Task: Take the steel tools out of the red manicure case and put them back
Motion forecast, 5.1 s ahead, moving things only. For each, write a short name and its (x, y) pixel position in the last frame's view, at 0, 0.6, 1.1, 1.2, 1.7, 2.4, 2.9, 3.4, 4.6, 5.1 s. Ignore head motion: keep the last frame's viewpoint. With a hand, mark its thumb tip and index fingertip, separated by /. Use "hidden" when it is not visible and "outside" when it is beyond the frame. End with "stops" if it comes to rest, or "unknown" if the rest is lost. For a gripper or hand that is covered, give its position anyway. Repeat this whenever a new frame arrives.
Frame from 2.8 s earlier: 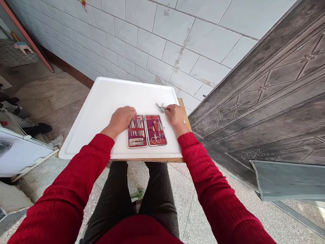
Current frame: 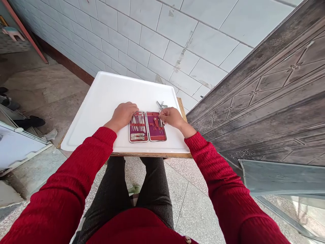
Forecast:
steel tweezers: (161, 122) (163, 106) hidden hidden hidden hidden hidden hidden hidden hidden
small steel clipper: (155, 123) (155, 123) (155, 123) (156, 122) (157, 122) (156, 122) (158, 116) hidden hidden hidden
right hand: (160, 117)/(162, 120) (167, 106)/(166, 109) (161, 120)/(163, 123) (161, 121)/(162, 125) (160, 124)/(159, 125) (155, 122)/(157, 121) (157, 113)/(158, 113) unknown

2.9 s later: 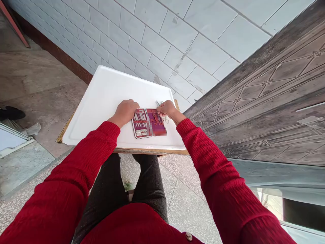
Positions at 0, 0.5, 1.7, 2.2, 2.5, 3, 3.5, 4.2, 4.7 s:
red manicure case: (149, 123) (149, 123) (149, 126) (147, 126) (147, 126) (146, 127) (147, 127) (149, 130) (149, 130)
large steel nail clipper: (142, 133) (142, 133) (142, 133) (142, 133) (138, 138) (140, 139) (140, 138) (142, 126) (112, 124)
left hand: (134, 110)/(136, 114) (134, 110)/(136, 114) (136, 111)/(138, 114) (136, 111)/(137, 115) (136, 112)/(135, 116) (135, 113)/(135, 116) (136, 113)/(136, 116) (126, 112)/(129, 109) (126, 155)/(134, 151)

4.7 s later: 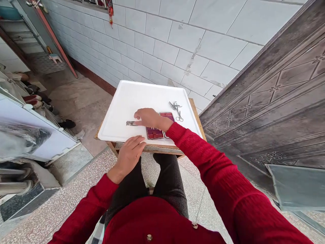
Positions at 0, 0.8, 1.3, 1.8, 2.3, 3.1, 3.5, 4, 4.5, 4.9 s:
pair of thin steel tools: hidden hidden hidden hidden hidden (150, 118) (139, 104) (135, 117) stops
left hand: (142, 147)/(149, 145) (149, 140)/(153, 137) stops
right hand: (136, 123)/(137, 120) (160, 120)/(158, 122) (150, 118)/(151, 116) (147, 120)/(148, 118) (147, 120)/(148, 118) (149, 114)/(150, 116) (141, 110)/(141, 110) (145, 115)/(146, 117) (152, 118)/(153, 120) (151, 119)/(151, 120)

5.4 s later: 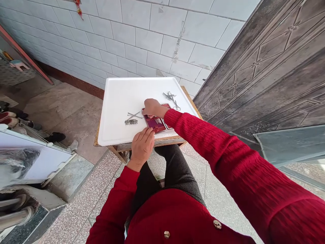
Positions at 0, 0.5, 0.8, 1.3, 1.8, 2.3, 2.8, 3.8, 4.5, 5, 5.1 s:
thin steel pick: hidden (147, 116) (145, 114) (135, 101) (129, 114) (132, 116) (132, 116) (132, 116) hidden hidden hidden
left hand: (152, 137)/(156, 132) (152, 137)/(156, 132) (152, 137)/(156, 131) (152, 137)/(156, 132) (151, 137)/(156, 132) (151, 137)/(156, 131) (151, 137)/(156, 131) (151, 138)/(156, 131) (151, 113)/(153, 114) (147, 114)/(153, 115) (147, 113)/(153, 115)
right hand: (146, 114)/(147, 115) (147, 116)/(146, 115) (146, 115)/(146, 115) (139, 105)/(137, 104) (134, 112)/(131, 114) (150, 116)/(148, 116) (147, 114)/(145, 115) (158, 95)/(156, 98) (159, 100)/(156, 103) stops

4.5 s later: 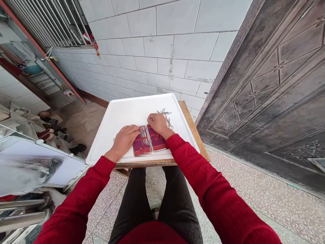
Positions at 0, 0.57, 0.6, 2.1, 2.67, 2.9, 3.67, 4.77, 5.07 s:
left hand: (137, 134)/(141, 134) (138, 133)/(145, 134) (138, 133)/(145, 134) (131, 129)/(137, 131) (139, 132)/(145, 133) (138, 129)/(143, 132) unknown

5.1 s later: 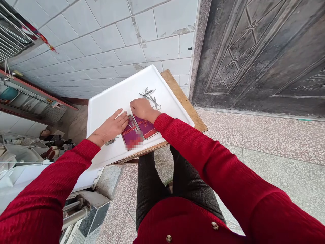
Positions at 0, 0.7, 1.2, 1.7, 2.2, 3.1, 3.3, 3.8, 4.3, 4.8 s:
red manicure case: (139, 131) (138, 131) (138, 131) (139, 131) (139, 130) (135, 132) (133, 134) (129, 139) stops
thin steel cuticle pusher: hidden hidden hidden (133, 122) (132, 117) (110, 130) stops
thin steel stick tool: hidden hidden hidden hidden hidden hidden (138, 129) (113, 127) (132, 127) (127, 125)
left hand: (122, 125)/(130, 124) (122, 121)/(129, 122) (123, 121)/(131, 121) (126, 123)/(131, 123) (124, 122)/(131, 124) (128, 153)/(129, 148) (127, 153)/(129, 150) stops
right hand: (134, 108)/(132, 110) (133, 108)/(132, 110) (133, 108)/(132, 110) (133, 108)/(132, 110) (134, 107)/(132, 110) (125, 123)/(131, 123) (130, 123)/(131, 122) (116, 127)/(119, 129) (125, 124)/(128, 124) (132, 124)/(131, 129)

